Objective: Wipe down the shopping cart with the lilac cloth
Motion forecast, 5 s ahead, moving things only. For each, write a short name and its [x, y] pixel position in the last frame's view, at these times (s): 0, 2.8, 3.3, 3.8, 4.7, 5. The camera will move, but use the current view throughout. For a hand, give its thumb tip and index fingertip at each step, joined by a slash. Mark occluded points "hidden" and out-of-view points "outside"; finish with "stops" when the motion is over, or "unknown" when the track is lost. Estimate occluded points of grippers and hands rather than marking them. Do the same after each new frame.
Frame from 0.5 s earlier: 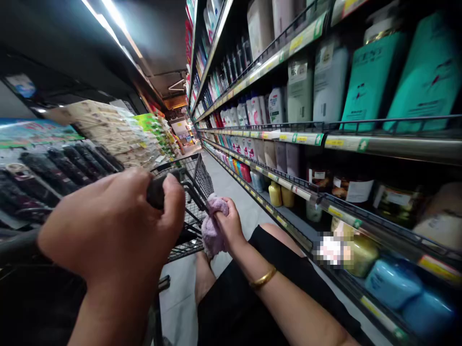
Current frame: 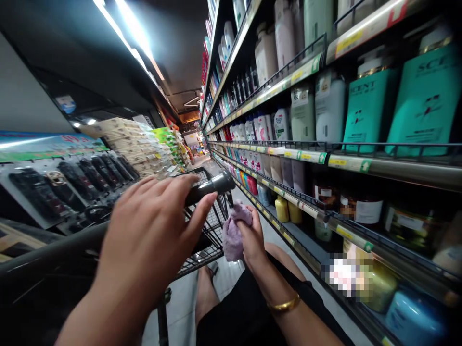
lilac cloth: [235, 233] hidden hidden hidden [210, 264] [198, 231]
black wire shopping cart: [196, 226] [102, 288] [98, 294] [98, 298] [92, 301] [81, 310]
left hand: [212, 199]/[197, 186] [175, 217]/[156, 219] [173, 218]/[155, 219] [175, 218]/[154, 220] [176, 218]/[154, 219] [185, 250]/[157, 217]

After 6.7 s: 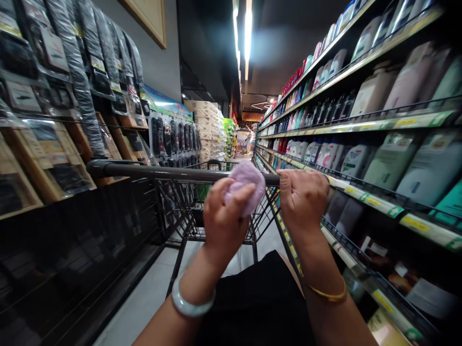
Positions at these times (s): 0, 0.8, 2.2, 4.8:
lilac cloth: [245, 187] [204, 176] [198, 180] [198, 181]
black wire shopping cart: [220, 204] [224, 204] [227, 208] [233, 210]
left hand: [242, 204]/[250, 187] [217, 191]/[211, 172] [210, 197]/[206, 174] [207, 202]/[202, 184]
right hand: [281, 174]/[277, 174] [265, 169]/[270, 182] [256, 170]/[262, 181] [259, 175]/[260, 187]

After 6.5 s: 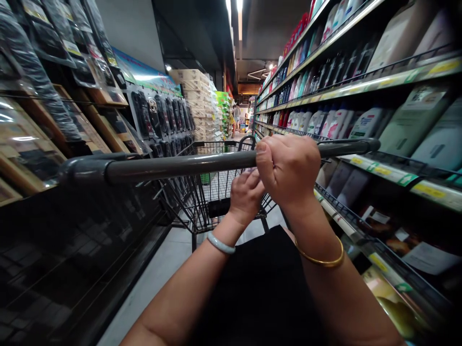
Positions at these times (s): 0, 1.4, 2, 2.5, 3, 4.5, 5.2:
lilac cloth: hidden [192, 195] [189, 191] [184, 186] [171, 182] [78, 191] [163, 165]
black wire shopping cart: [224, 187] [221, 188] [222, 186] [228, 185] [226, 188] [209, 195] [237, 186]
right hand: [256, 145]/[259, 158] [257, 146]/[257, 158] [256, 147]/[257, 158] [257, 145]/[256, 156] [263, 144]/[257, 157] [217, 150]/[233, 165] [253, 138]/[254, 153]

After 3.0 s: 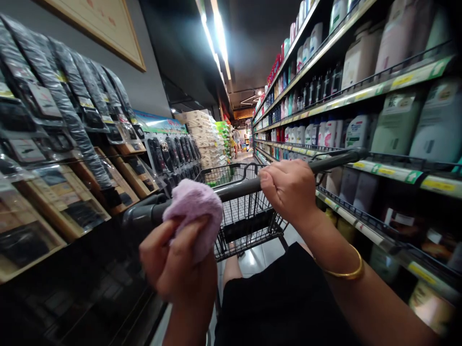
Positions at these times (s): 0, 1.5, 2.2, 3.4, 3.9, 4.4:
lilac cloth: [195, 215] [130, 233] [186, 201] [230, 196] [245, 198] [257, 181]
black wire shopping cart: [238, 211] [225, 221] [247, 208] [256, 197] [253, 193] [250, 189]
left hand: [210, 225]/[205, 219] [144, 237]/[114, 229] [193, 209]/[175, 194] [230, 209]/[230, 193] [242, 209]/[245, 195] [257, 193]/[257, 179]
right hand: [262, 172]/[260, 181] [226, 183]/[241, 192] [254, 165]/[258, 176] [235, 165]/[238, 169] [253, 161]/[250, 165] [272, 159]/[270, 163]

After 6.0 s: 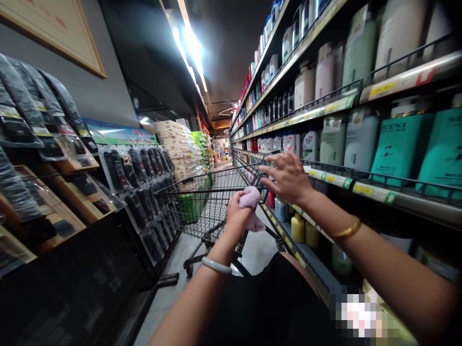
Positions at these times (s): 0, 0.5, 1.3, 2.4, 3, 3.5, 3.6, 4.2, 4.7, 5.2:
lilac cloth: [250, 204] [276, 189] [267, 211] [263, 222] [267, 221] [261, 230] [259, 232] [247, 254] [248, 251] [244, 249]
black wire shopping cart: [215, 202] [222, 207] [213, 215] [211, 216] [215, 216] [212, 216] [212, 216] [209, 218] stops
left hand: [249, 209]/[249, 195] [222, 181]/[224, 180] [211, 198]/[206, 203] [214, 202]/[206, 208] [217, 202]/[208, 209] [201, 199]/[199, 196] [191, 203]/[187, 205] [192, 206]/[184, 213] [198, 207]/[188, 212] [196, 207]/[188, 210]
right hand: [260, 182]/[259, 172] [271, 195]/[266, 180] [267, 221]/[255, 211] [261, 226]/[260, 216] [263, 227]/[267, 215] [260, 235]/[261, 225] [260, 240]/[257, 229] [254, 261]/[246, 247] [255, 256]/[251, 244] [252, 255]/[247, 241]

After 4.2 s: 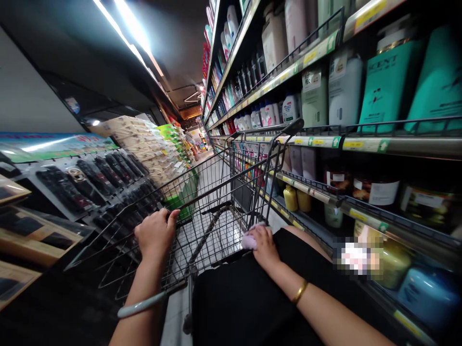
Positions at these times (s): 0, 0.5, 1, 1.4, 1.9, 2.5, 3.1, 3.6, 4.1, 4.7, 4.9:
lilac cloth: [251, 239] [251, 236] [247, 237] [245, 217] [249, 192] [249, 181] [236, 201] [205, 213] [194, 212] [201, 201] [203, 198]
black wire shopping cart: [201, 216] [199, 217] [199, 216] [198, 217] [198, 216] [195, 217] [201, 216] [201, 216] [197, 219] [191, 226] [190, 228]
left hand: [176, 210]/[169, 221] [183, 209]/[174, 218] [181, 210]/[173, 215] [182, 210]/[173, 216] [183, 210]/[174, 217] [182, 211]/[175, 218] [183, 210]/[174, 217] [183, 209]/[174, 216] [179, 213]/[177, 218] stops
right hand: [260, 244]/[249, 234] [259, 239]/[252, 229] [256, 239]/[248, 227] [251, 223]/[243, 210] [252, 198]/[254, 187] [246, 189]/[249, 176] [238, 206]/[234, 195] [205, 216]/[201, 202] [192, 203]/[193, 193] unknown

